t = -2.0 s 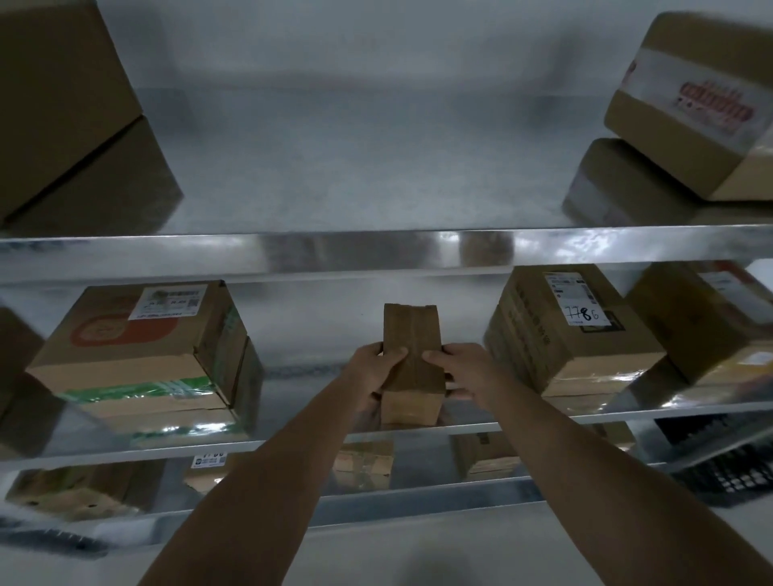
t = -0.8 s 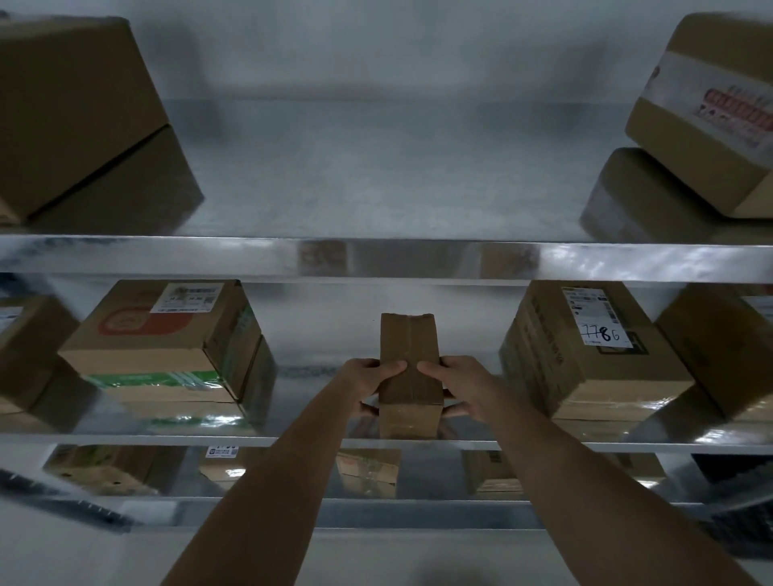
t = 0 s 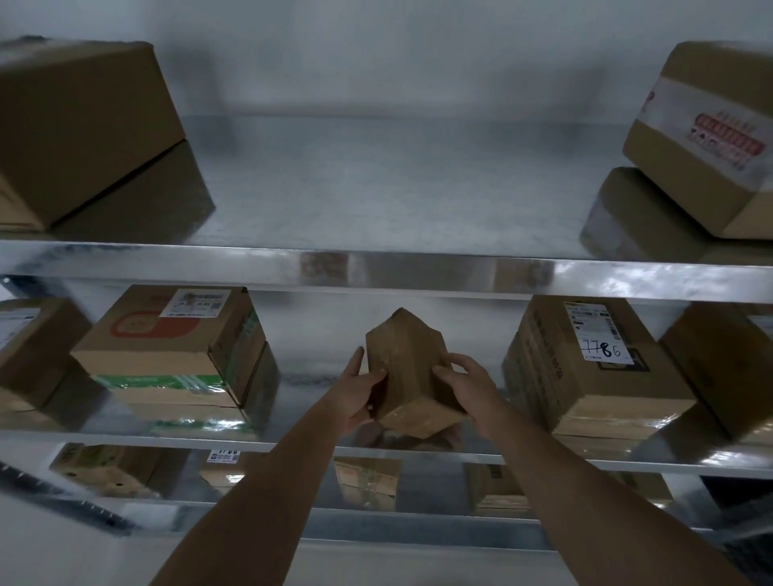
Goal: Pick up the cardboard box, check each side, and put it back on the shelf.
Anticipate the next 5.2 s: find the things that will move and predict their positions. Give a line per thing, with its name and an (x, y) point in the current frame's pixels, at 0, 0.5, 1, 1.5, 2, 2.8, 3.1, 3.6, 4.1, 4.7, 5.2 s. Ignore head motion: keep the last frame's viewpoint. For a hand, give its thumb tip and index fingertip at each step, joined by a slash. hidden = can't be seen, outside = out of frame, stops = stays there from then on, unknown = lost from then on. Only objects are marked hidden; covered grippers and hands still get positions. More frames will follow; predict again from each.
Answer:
small narrow brown cardboard box labeled 8825: (413, 373) (411, 388) (410, 389) (410, 389) (409, 383) (415, 391) (416, 391) (416, 392) (411, 372) stops
left hand: (387, 372)/(373, 348) (401, 374)/(390, 375) (404, 379)/(386, 385) (404, 378)/(386, 383) (397, 374)/(365, 345) (406, 373)/(395, 380) (408, 376)/(396, 383) (408, 375)/(397, 382) (402, 369)/(394, 347) (404, 345)/(390, 359) (410, 357)/(398, 364)
right hand: (437, 366)/(440, 356) (425, 382)/(428, 384) (420, 384)/(431, 391) (422, 385)/(430, 393) (441, 360)/(435, 377) (427, 377)/(433, 376) (422, 380)/(427, 387) (423, 379)/(427, 385) (428, 342)/(428, 354) (424, 350)/(426, 359) (414, 357)/(421, 364)

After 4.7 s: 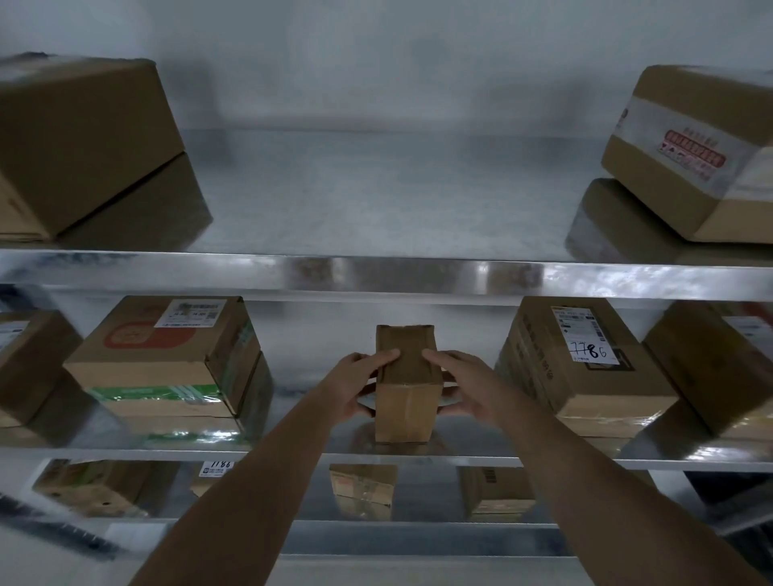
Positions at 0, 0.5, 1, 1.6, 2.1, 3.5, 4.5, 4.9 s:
left hand: (401, 350)/(386, 365) (406, 362)/(394, 369) (408, 363)/(395, 368) (367, 336)/(378, 369) (368, 368)/(383, 388) (407, 362)/(392, 381) (408, 358)/(395, 370) (380, 339)/(392, 368)
right hand: (419, 355)/(422, 363) (410, 361)/(417, 369) (413, 362)/(417, 368) (450, 356)/(429, 378) (435, 370)/(424, 383) (411, 364)/(424, 371) (413, 349)/(422, 358) (406, 379)/(407, 347)

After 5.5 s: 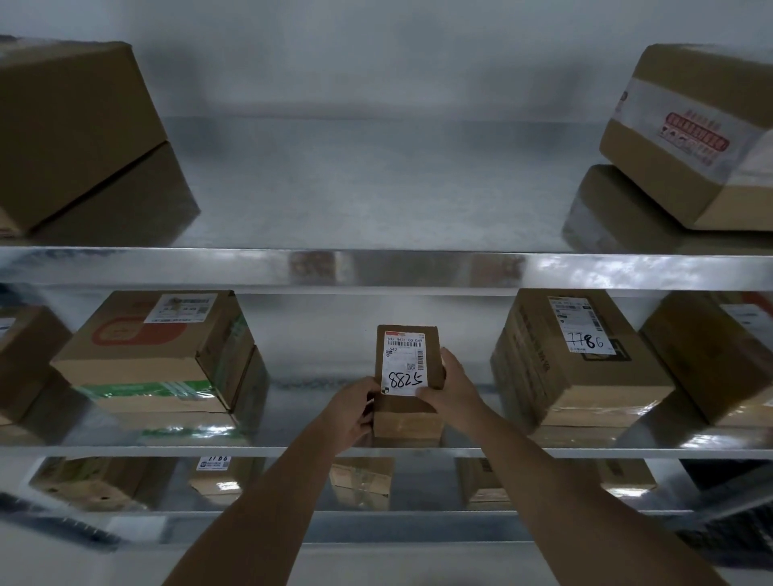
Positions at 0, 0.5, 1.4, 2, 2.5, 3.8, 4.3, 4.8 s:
small narrow brown cardboard box labeled 8825: (408, 378) (408, 376) (405, 371) (402, 371) (398, 376) (372, 379) stops
cardboard box with green tape and red logo: (158, 350) (158, 350) (158, 350) (158, 350) (158, 350) (139, 350) (135, 363) (133, 366)
left hand: (381, 390)/(390, 390) (381, 388)/(392, 383) (377, 377)/(388, 371) (376, 378)/(384, 386) (289, 346)/(287, 341) (80, 360)/(92, 356) (55, 409)/(87, 366) (51, 413)/(82, 367)
right hand: (418, 394)/(427, 358) (421, 382)/(423, 372) (420, 376)/(421, 367) (422, 375)/(432, 366) (375, 345)/(398, 324) (165, 354)/(166, 360) (147, 377)/(181, 358) (151, 379)/(189, 359)

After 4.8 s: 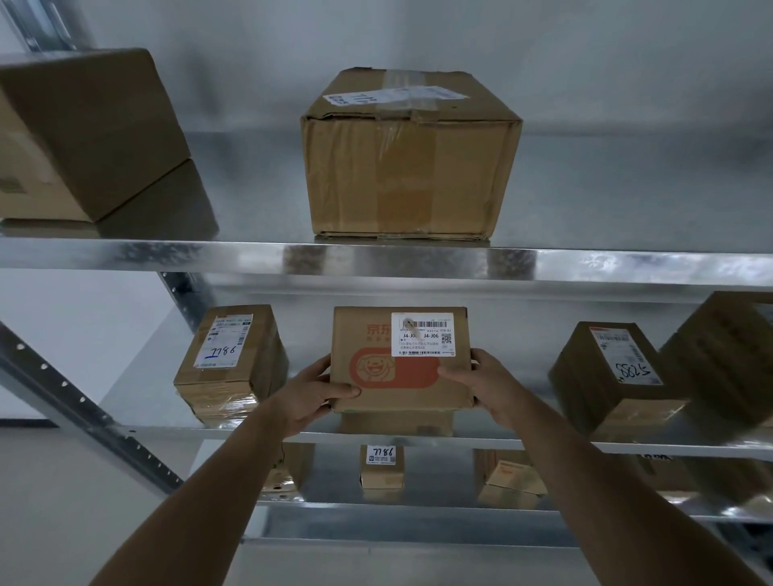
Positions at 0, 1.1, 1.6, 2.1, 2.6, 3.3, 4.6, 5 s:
left hand: (357, 398)/(356, 359) (376, 356)/(363, 354) (359, 327)/(375, 346) (350, 323)/(377, 346) (384, 344)/(390, 342) (349, 341)/(367, 351) (372, 350)/(375, 340) (372, 349)/(374, 339)
right hand: (436, 370)/(447, 353) (455, 348)/(458, 344) (448, 343)/(445, 328) (445, 342)/(442, 327) (447, 343)/(443, 329) (445, 345)/(470, 339) (471, 353)/(470, 343) (471, 351)/(469, 341)

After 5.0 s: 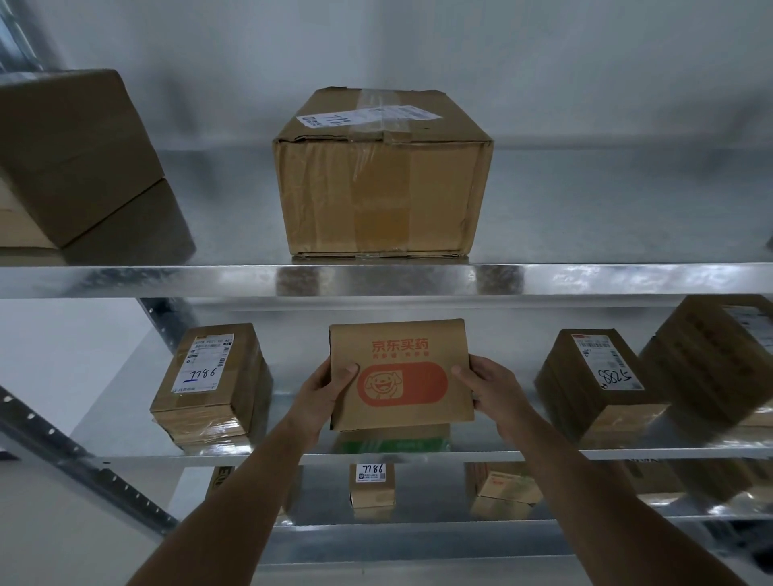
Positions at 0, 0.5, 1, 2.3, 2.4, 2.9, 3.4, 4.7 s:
cardboard box with green tape and red logo: (401, 375) (401, 377) (391, 365) (397, 370) (398, 371) (398, 387) (388, 382) (393, 393)
left hand: (356, 367)/(358, 356) (358, 367)/(357, 358) (352, 360)/(339, 365) (339, 352)/(369, 361) (338, 352)/(368, 361) (331, 357)/(361, 366) (338, 353)/(361, 369) (340, 378)/(345, 375)
right hand: (455, 364)/(453, 355) (455, 368)/(453, 357) (447, 352)/(472, 340) (429, 366)/(431, 347) (429, 366)/(430, 349) (461, 344)/(434, 361) (441, 350)/(425, 357) (444, 375)/(429, 370)

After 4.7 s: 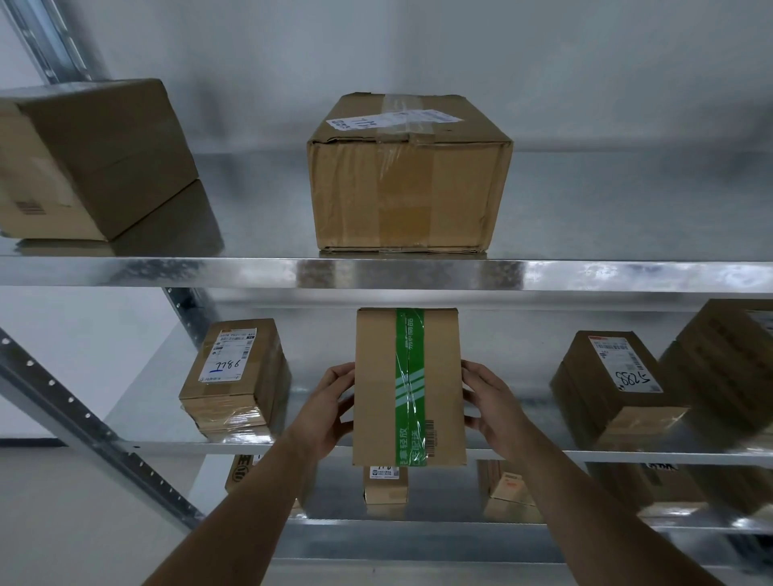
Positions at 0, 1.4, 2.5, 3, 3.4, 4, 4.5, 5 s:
cardboard box with green tape and red logo: (409, 387) (411, 370) (411, 386) (409, 384) (403, 359) (408, 366) (402, 366) (402, 370)
left hand: (359, 370)/(364, 369) (349, 331)/(378, 350) (355, 342)/(376, 368) (351, 338)/(374, 363) (343, 332)/(371, 344) (405, 357)/(385, 329) (357, 362)/(369, 348) (384, 359)/(372, 359)
right hand: (460, 371)/(445, 366) (467, 327)/(441, 343) (460, 341)/(438, 366) (457, 339)/(435, 359) (463, 335)/(436, 347) (469, 362)/(439, 366) (450, 388)/(436, 381) (446, 351)/(430, 374)

